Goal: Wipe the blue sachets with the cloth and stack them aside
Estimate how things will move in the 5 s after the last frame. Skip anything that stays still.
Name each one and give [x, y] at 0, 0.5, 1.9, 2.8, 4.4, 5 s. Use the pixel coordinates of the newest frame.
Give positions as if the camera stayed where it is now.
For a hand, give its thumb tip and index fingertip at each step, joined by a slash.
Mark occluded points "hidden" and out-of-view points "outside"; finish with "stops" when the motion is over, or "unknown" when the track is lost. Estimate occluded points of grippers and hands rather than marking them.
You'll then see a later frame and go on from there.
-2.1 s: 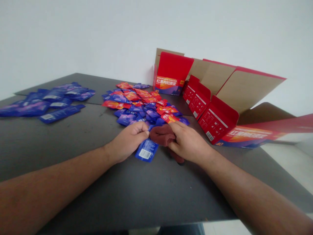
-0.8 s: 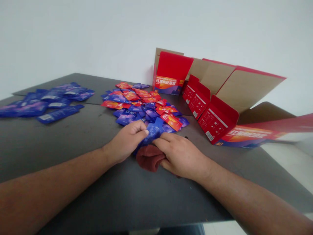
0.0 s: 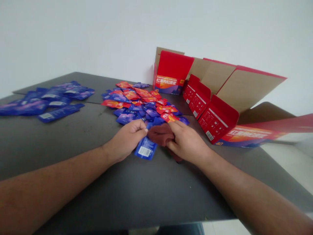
dark red cloth: [161, 135] [157, 144] [164, 134] [170, 124] [169, 127] [157, 141]
blue sachet: [126, 118] [126, 118] [126, 118] [126, 118] [124, 123] [148, 151]
left hand: [148, 131]/[144, 134] [149, 132]/[145, 136] [60, 89]/[56, 91] unknown
right hand: [167, 141]/[166, 137] [165, 146]/[163, 142] [169, 137]/[166, 134] [172, 126]/[167, 118] [171, 131]/[161, 122] [167, 145]/[164, 142]

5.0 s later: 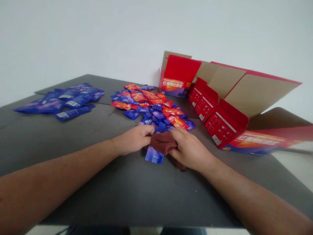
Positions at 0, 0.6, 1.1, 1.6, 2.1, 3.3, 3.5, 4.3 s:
dark red cloth: [163, 142] [169, 134] [162, 148] [163, 144] [168, 136] [164, 145] [166, 138] [168, 136]

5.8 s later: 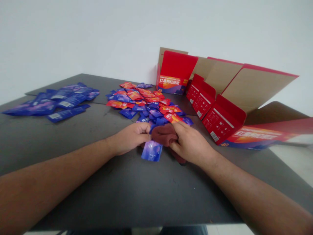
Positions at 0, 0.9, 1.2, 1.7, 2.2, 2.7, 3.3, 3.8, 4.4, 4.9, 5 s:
dark red cloth: [164, 134] [160, 145] [162, 140] [160, 143] [163, 136] [160, 144] [163, 136] [159, 148] [165, 134] [169, 130] [164, 136]
blue sachet: [153, 148] [149, 152] [151, 151] [150, 151] [152, 149] [150, 152] [152, 149] [147, 154] [153, 148] [154, 147] [152, 151]
right hand: [171, 141]/[170, 138] [169, 145]/[168, 142] [171, 144]/[169, 140] [170, 144]/[168, 141] [171, 142]/[169, 139] [170, 145]/[169, 141] [171, 141]/[170, 138] [170, 148]/[167, 144] [171, 139]/[171, 136] [173, 135]/[170, 129] [171, 141]/[169, 136]

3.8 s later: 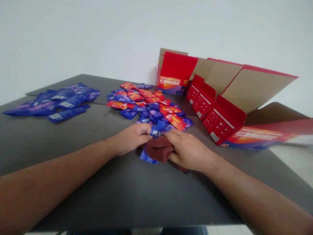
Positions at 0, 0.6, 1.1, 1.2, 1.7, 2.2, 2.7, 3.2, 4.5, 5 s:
dark red cloth: [159, 149] [165, 134] [169, 130] [164, 137] [162, 140] [167, 132] [166, 134] [162, 141] hidden [161, 145]
blue sachet: [147, 155] [153, 148] [154, 148] [152, 152] [151, 152] [153, 148] [153, 150] [151, 153] [153, 149] [150, 153]
right hand: [170, 149]/[167, 145] [172, 139]/[171, 136] [174, 135]/[170, 129] [171, 141]/[169, 136] [170, 144]/[168, 139] [172, 138]/[169, 134] [172, 139]/[170, 135] [170, 144]/[167, 140] unknown

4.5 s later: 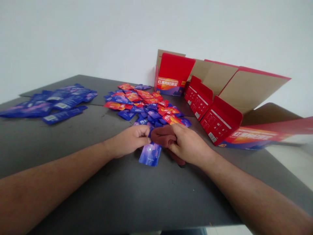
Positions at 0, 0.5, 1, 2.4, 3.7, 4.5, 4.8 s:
dark red cloth: hidden [159, 146] [161, 140] [160, 143] [155, 156] [156, 152] [156, 155]
blue sachet: [151, 151] [148, 155] [150, 153] [149, 151] [154, 136] stops

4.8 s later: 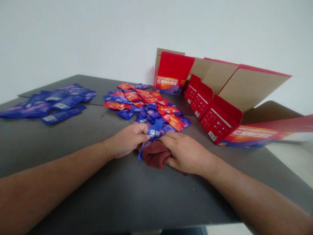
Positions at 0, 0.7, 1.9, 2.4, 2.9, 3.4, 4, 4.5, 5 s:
dark red cloth: [156, 154] [156, 153] [158, 147] [161, 138] [157, 150] [160, 141] [158, 148] [162, 139] [158, 147]
blue sachet: [154, 135] [153, 135] [146, 153] [149, 149] [144, 154] [148, 151] [145, 154] [149, 151] [145, 154]
right hand: [167, 152]/[163, 146] [167, 151]/[164, 146] [168, 148]/[165, 143] [169, 144]/[167, 139] [168, 149]/[165, 144] [169, 146]/[166, 141] [169, 148]/[165, 143] [170, 145]/[168, 140] [169, 147]/[165, 142]

